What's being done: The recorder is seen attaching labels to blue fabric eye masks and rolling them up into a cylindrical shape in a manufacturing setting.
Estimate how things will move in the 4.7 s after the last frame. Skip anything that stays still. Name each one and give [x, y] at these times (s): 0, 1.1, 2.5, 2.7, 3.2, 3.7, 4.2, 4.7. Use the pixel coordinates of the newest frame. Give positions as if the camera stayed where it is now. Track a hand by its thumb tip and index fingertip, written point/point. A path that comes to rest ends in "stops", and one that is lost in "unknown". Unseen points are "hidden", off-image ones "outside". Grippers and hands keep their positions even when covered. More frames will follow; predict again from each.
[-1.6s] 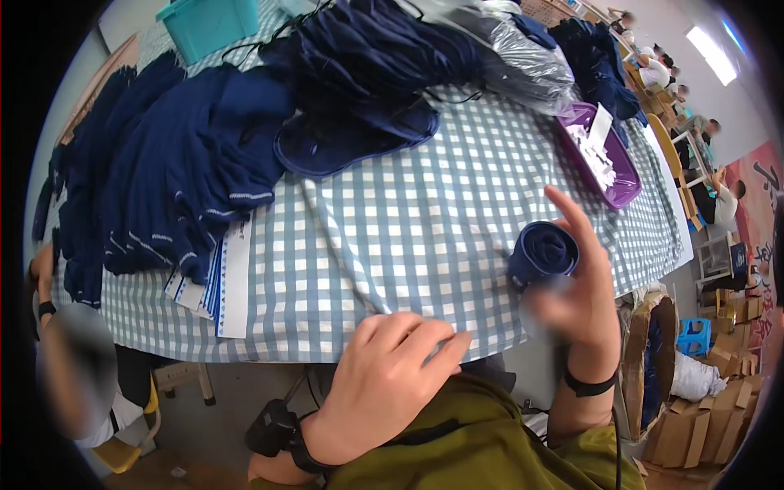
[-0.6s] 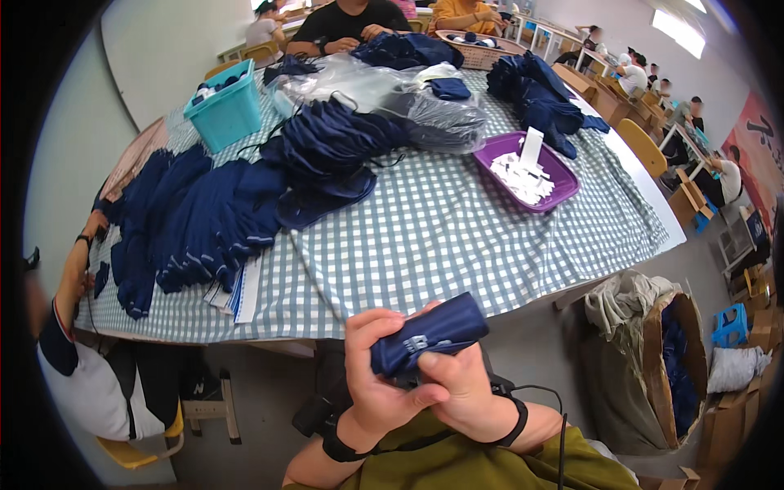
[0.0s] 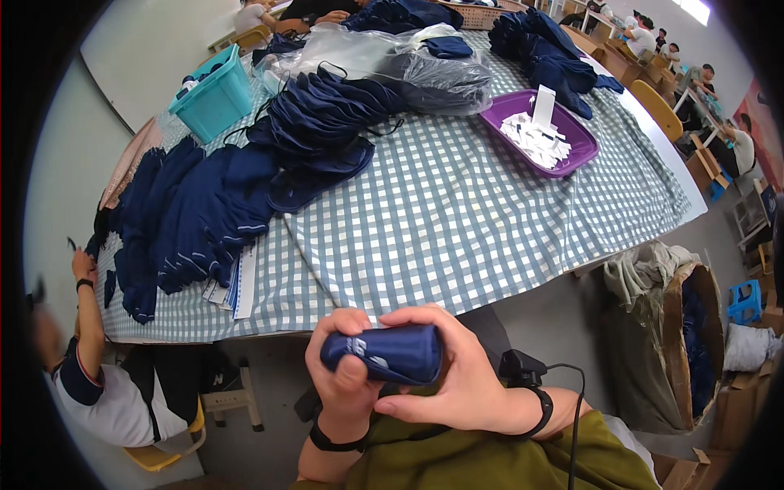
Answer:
rolled navy fabric eye mask: [382, 354] [404, 374] [399, 395] [409, 398] [427, 372] [430, 375] [427, 366] [420, 359]
white paper label band with blue trim: [245, 282] [245, 282] [242, 305] [249, 366] [355, 376] [404, 339] [412, 397] [414, 394]
left hand: [348, 365]/[358, 327] [271, 345]/[252, 335] [211, 343]/[202, 325] [160, 407]/[164, 388] [324, 373]/[335, 382] [382, 358]/[378, 355] [401, 378]/[398, 362] [400, 371]/[400, 357]
right hand: [379, 395]/[384, 318] [406, 394]/[384, 354] [412, 400]/[378, 377] [419, 416]/[388, 375] [446, 387]/[411, 344] [441, 388]/[409, 345] [426, 382]/[404, 335] [413, 379]/[403, 332]

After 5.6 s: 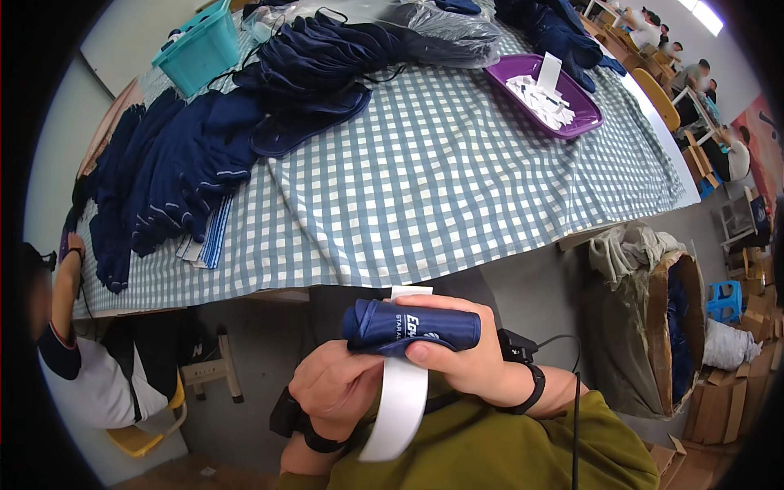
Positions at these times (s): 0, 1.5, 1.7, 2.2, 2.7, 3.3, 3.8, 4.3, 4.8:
rolled navy fabric eye mask: [412, 328] [417, 369] [419, 361] [414, 380] [397, 357] [403, 368] [403, 370] [393, 364] [390, 352]
white paper label band with blue trim: [399, 398] [377, 349] [377, 337] [394, 334] [405, 312] [387, 327] [392, 331] [398, 324] [387, 330]
left hand: [382, 352]/[373, 354] [412, 382]/[366, 351] [412, 380]/[351, 314] [396, 367]/[376, 365] [398, 354]/[380, 313] [390, 348]/[378, 354] [390, 350]/[378, 360] [389, 357]/[393, 338] [400, 361]/[370, 332]
right hand: [401, 350]/[391, 301] [394, 396]/[386, 338] [391, 383]/[396, 314] [393, 392]/[393, 346] [405, 368]/[407, 349] [390, 385]/[405, 351] [392, 376]/[407, 351] [408, 374]/[401, 354] [394, 373]/[387, 336]

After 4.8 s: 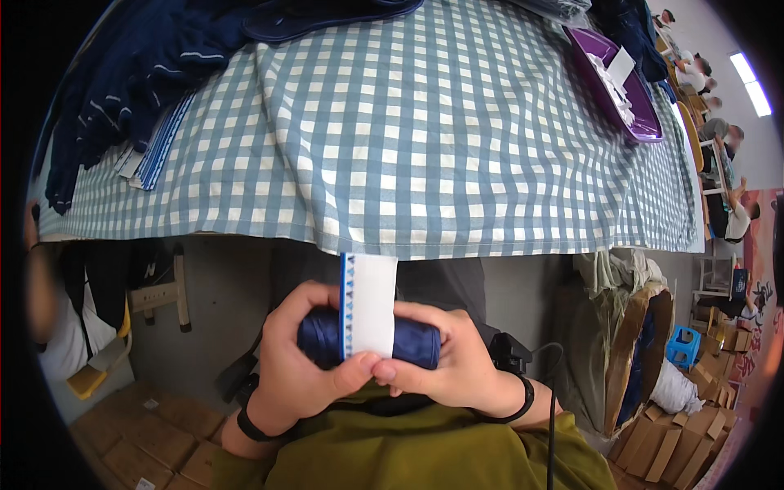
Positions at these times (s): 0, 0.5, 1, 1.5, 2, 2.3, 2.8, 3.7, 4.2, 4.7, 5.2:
white paper label band with blue trim: [369, 309] [364, 334] [369, 327] [369, 341] [360, 334] [363, 330] [354, 315] [348, 341] [350, 339] [366, 346] [372, 349]
left hand: [382, 359]/[346, 308] [367, 344]/[349, 344] [364, 338]/[351, 342] [369, 350]/[348, 354] [361, 348]/[341, 347] [360, 343]/[343, 343] [356, 328]/[338, 318] [347, 345]/[332, 349] [350, 346]/[333, 307] [361, 363]/[340, 319] [365, 359]/[346, 323]
right hand: [371, 371]/[365, 312] [368, 394]/[362, 314] [382, 359]/[362, 319] [386, 373]/[359, 324] [374, 370]/[354, 323] [373, 366]/[358, 320] [368, 370]/[357, 318] [358, 387]/[353, 317] [350, 376]/[353, 305] [369, 383]/[359, 314] [372, 375]/[348, 317]

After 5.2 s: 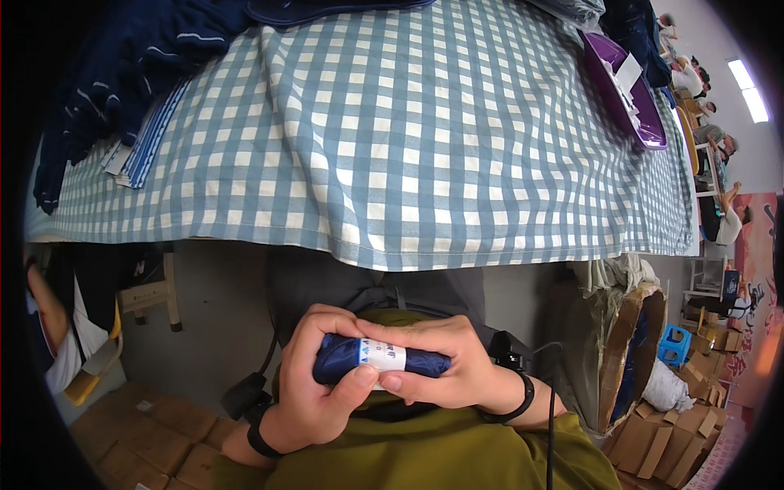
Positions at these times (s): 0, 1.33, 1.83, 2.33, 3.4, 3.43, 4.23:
rolled navy fabric eye mask: [381, 361] [375, 349] [393, 346] [378, 351] [398, 349] [404, 350] [532, 347]
white paper label band with blue trim: [382, 359] [377, 348] [384, 344] [375, 352] [391, 352] [399, 353] [532, 348]
left hand: [376, 370]/[353, 331] [367, 353]/[344, 322] [385, 377]/[369, 356] [367, 379]/[366, 373] [232, 360]/[235, 344] [146, 367]/[159, 338] [639, 74]/[621, 57]
right hand: [382, 385]/[356, 326] [370, 385]/[354, 329] [379, 374]/[373, 312] [372, 371]/[371, 316] [390, 375]/[382, 316] [396, 376]/[389, 316] [516, 374]/[522, 319]

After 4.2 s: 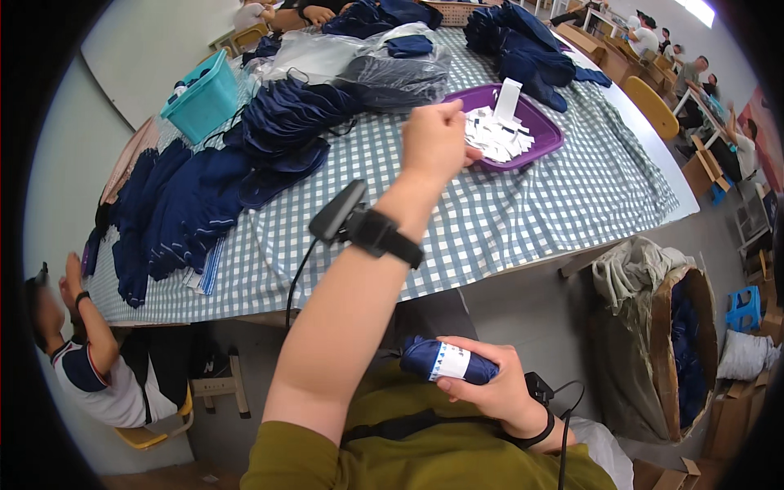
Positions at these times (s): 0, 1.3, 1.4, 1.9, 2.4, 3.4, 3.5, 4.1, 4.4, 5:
rolled navy fabric eye mask: [448, 361] [360, 360] [358, 356] [341, 361] [309, 359] [195, 368] [193, 362] [142, 279] [56, 246] [78, 158]
white paper label band with blue trim: [450, 363] [359, 359] [358, 355] [344, 360] [319, 363] [197, 367] [193, 359] [136, 270] [59, 237] hidden
left hand: [468, 115]/[463, 107] [369, 377]/[340, 360] [362, 370]/[324, 348] [383, 383]/[343, 353] [341, 382]/[336, 332] [235, 337]/[257, 329] [210, 324]/[248, 323] [123, 253]/[150, 248] [41, 230]/[53, 221] [99, 124]/[77, 139]
right hand: [437, 383]/[435, 342] [372, 403]/[365, 359] [372, 402]/[364, 359] [370, 401]/[363, 361] [361, 389]/[353, 344] [354, 381]/[351, 363] [355, 379]/[351, 365] [389, 369]/[387, 367] [427, 346]/[429, 347] [465, 321]/[462, 327]

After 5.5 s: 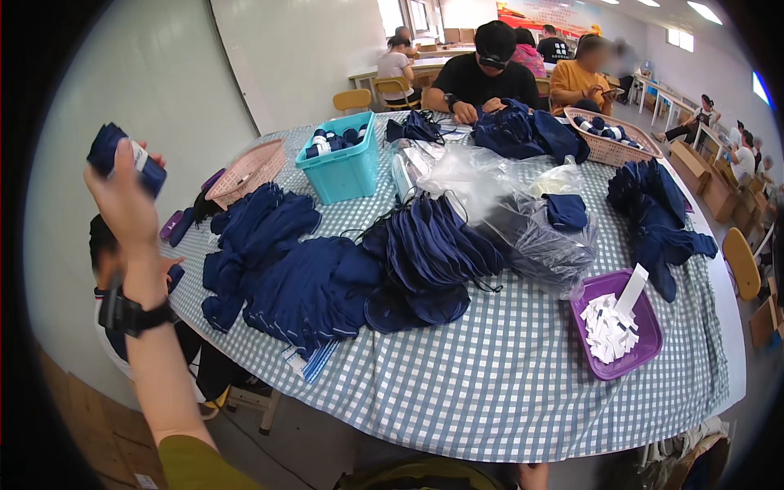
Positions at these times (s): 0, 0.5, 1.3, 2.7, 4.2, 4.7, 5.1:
rolled navy fabric eye mask: [127, 160] [178, 156] [281, 131] [331, 145] stops
white paper label band with blue trim: [138, 158] [187, 154] [283, 143] [337, 144] stops
left hand: [123, 146]/[122, 144] [188, 152]/[161, 154] [304, 136]/[259, 125] [346, 352]/[347, 357] [351, 478]/[355, 480] [354, 432]/[357, 434] [349, 457]/[352, 459]
right hand: [519, 458]/[524, 451] [526, 469]/[523, 469] [524, 461]/[528, 459] outside [501, 482]/[501, 488] outside [527, 440]/[528, 445]

